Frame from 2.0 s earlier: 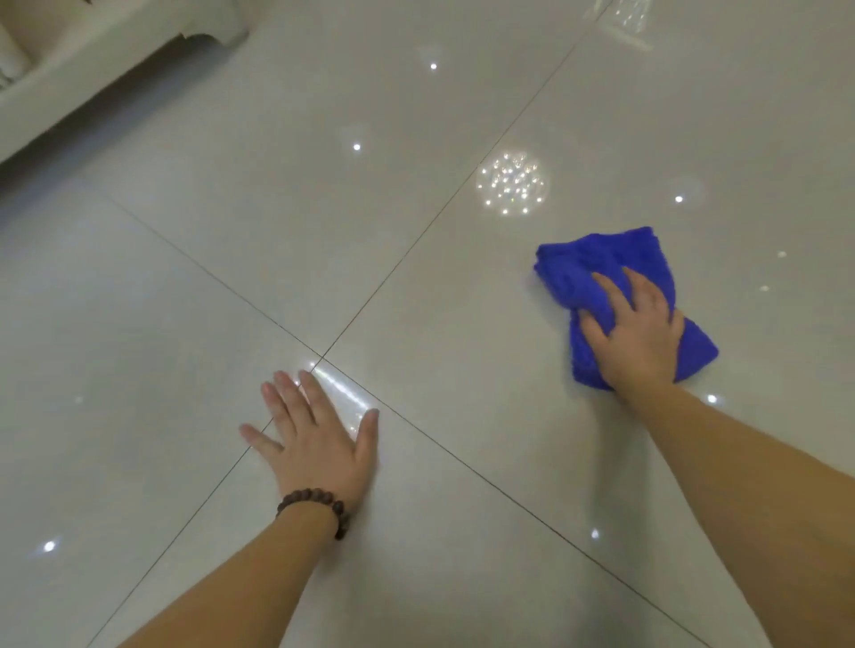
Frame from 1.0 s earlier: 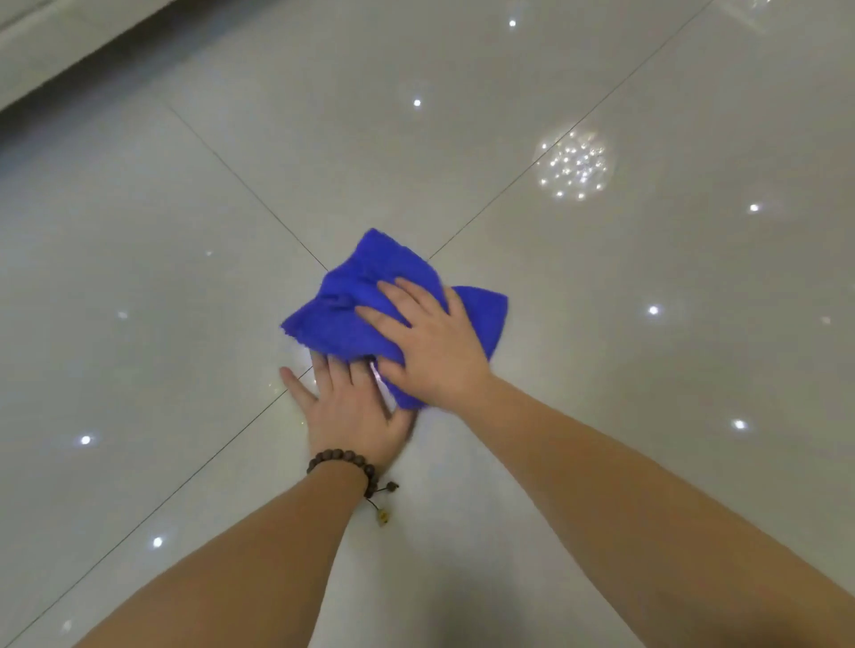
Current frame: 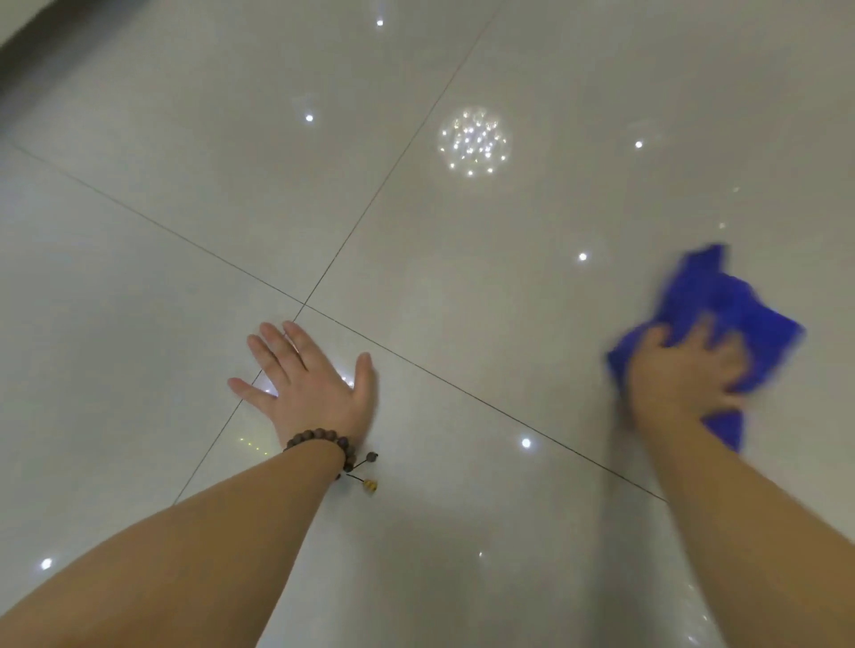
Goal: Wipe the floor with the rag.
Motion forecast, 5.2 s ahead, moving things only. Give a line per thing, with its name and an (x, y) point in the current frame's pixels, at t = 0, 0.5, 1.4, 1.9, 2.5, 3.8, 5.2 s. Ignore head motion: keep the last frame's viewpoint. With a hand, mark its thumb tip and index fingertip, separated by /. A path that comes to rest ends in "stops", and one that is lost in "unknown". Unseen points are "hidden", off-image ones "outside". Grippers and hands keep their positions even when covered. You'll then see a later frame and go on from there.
blue rag: (704, 341) (674, 404) (808, 446) outside outside (479, 613) (398, 294)
left hand: (360, 357)/(285, 328) (379, 374)/(336, 340) (641, 551)/(568, 479) (648, 558)/(574, 482) (624, 583)/(562, 494) (373, 603)/(300, 566) (389, 593)/(307, 562)
right hand: (658, 331)/(699, 323) (638, 414)/(661, 372) (766, 436)/(809, 412) outside outside outside/(452, 605) (366, 326)/(369, 280)

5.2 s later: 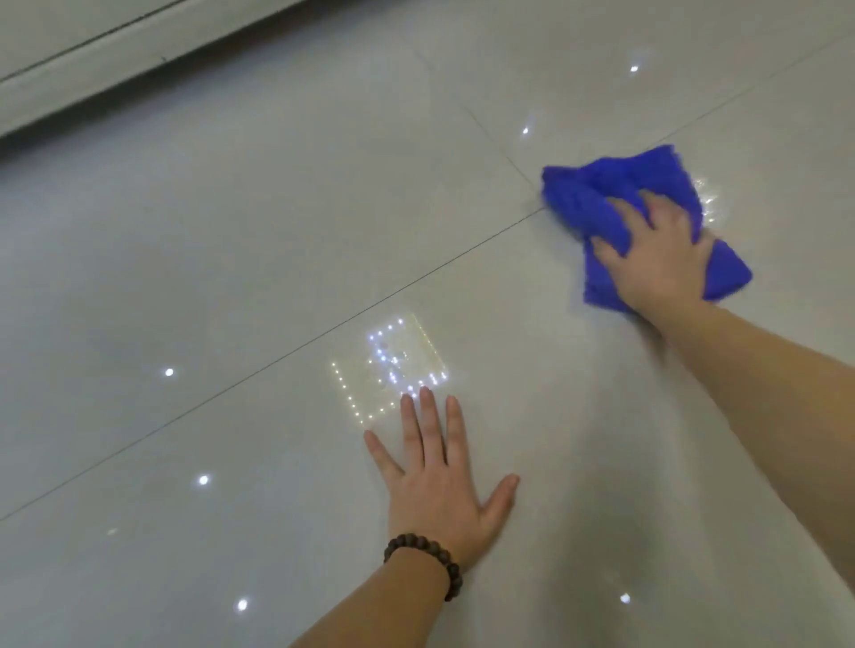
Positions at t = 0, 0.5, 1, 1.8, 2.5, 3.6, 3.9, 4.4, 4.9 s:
blue rag: (641, 227) (417, 271) (411, 286) (377, 348) (277, 374) outside outside outside outside
left hand: (506, 470)/(444, 408) (505, 478)/(444, 411) (504, 475)/(442, 408) (217, 438)/(148, 428) (215, 439)/(147, 425) outside/(410, 625) outside/(412, 618) outside/(413, 622) outside/(414, 624)
right hand: (596, 242)/(615, 208) (400, 308)/(393, 269) (391, 320)/(392, 280) (344, 381)/(359, 334) (244, 415)/(261, 364) outside outside/(556, 607) outside outside

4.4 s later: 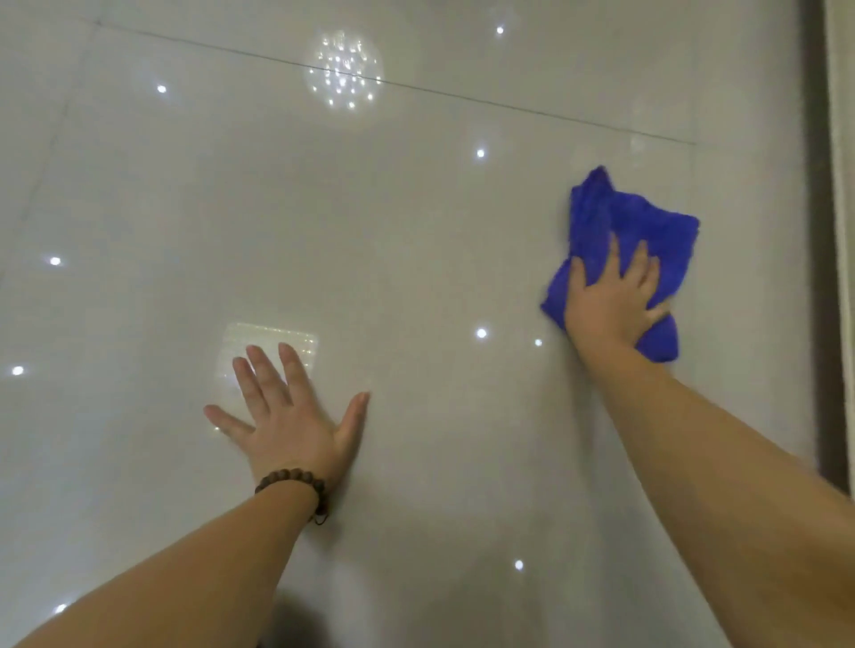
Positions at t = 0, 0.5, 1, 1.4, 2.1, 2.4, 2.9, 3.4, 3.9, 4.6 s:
blue rag: (624, 263) (626, 277) (629, 243) (589, 414) (521, 436) (673, 477) (636, 536) (667, 642) (539, 475) (126, 448)
left hand: (358, 389)/(278, 348) (358, 390)/(278, 348) (357, 391)/(281, 352) (360, 391)/(287, 358) (333, 433)/(274, 369) (304, 507)/(253, 459) (290, 529)/(241, 471) (214, 613)/(142, 559) (121, 531)/(44, 500) (137, 536)/(81, 504)
right hand: (576, 262)/(614, 238) (580, 287)/(609, 252) (582, 248)/(611, 212) (546, 439)/(557, 376) (489, 461)/(497, 407) (613, 448)/(657, 431) (583, 512)/(637, 494) (611, 605)/(668, 577) (477, 454)/(525, 423) (121, 485)/(102, 437)

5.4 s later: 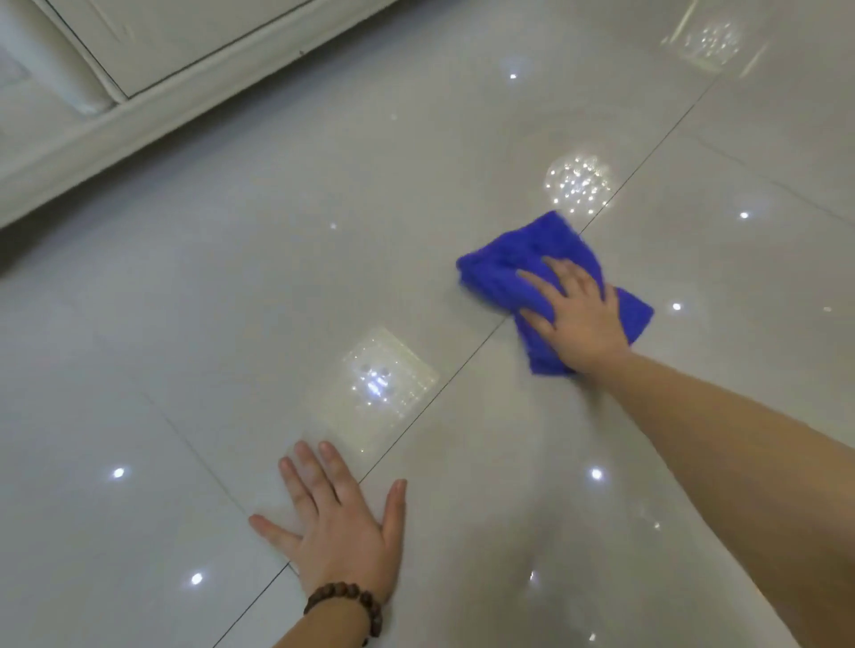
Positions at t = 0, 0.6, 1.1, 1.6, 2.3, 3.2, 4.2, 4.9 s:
blue rag: (550, 291) (514, 415) (475, 454) (507, 513) outside outside outside outside
left hand: (390, 479)/(320, 454) (381, 499)/(306, 456) outside/(190, 625) outside/(195, 625) outside/(203, 626) outside outside outside
right hand: (520, 309)/(520, 272) (477, 445)/(485, 393) (416, 464)/(447, 415) (455, 514)/(492, 471) outside outside outside outside

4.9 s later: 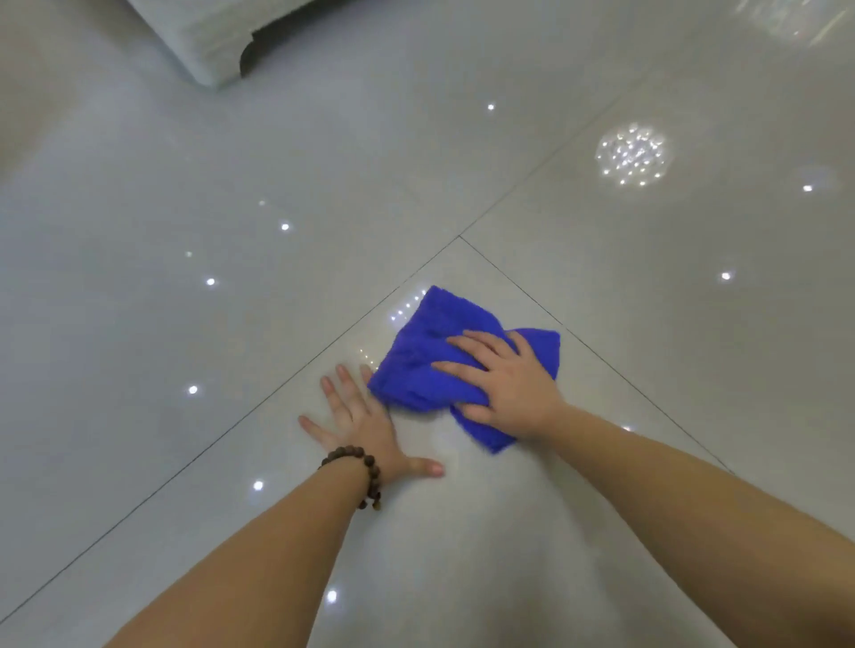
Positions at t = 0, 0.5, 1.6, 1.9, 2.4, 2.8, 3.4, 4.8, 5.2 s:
blue rag: (462, 366) (461, 297) hidden hidden hidden hidden hidden hidden hidden
right hand: (460, 402)/(442, 362) (449, 326)/(446, 287) unknown

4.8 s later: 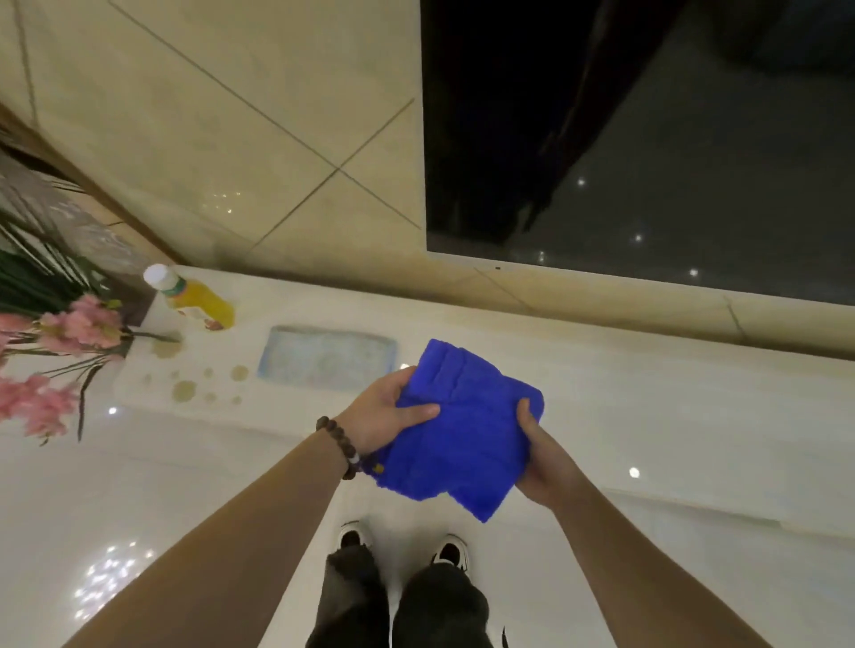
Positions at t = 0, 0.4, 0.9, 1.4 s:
blue rag: (457, 428) (439, 378) stops
left hand: (448, 401)/(445, 377) (408, 366)/(392, 350) (429, 381)/(425, 352) (442, 385)/(427, 343)
right hand: (513, 398)/(483, 400) (471, 362)/(485, 355) (433, 386)/(439, 364) (446, 375)/(456, 349)

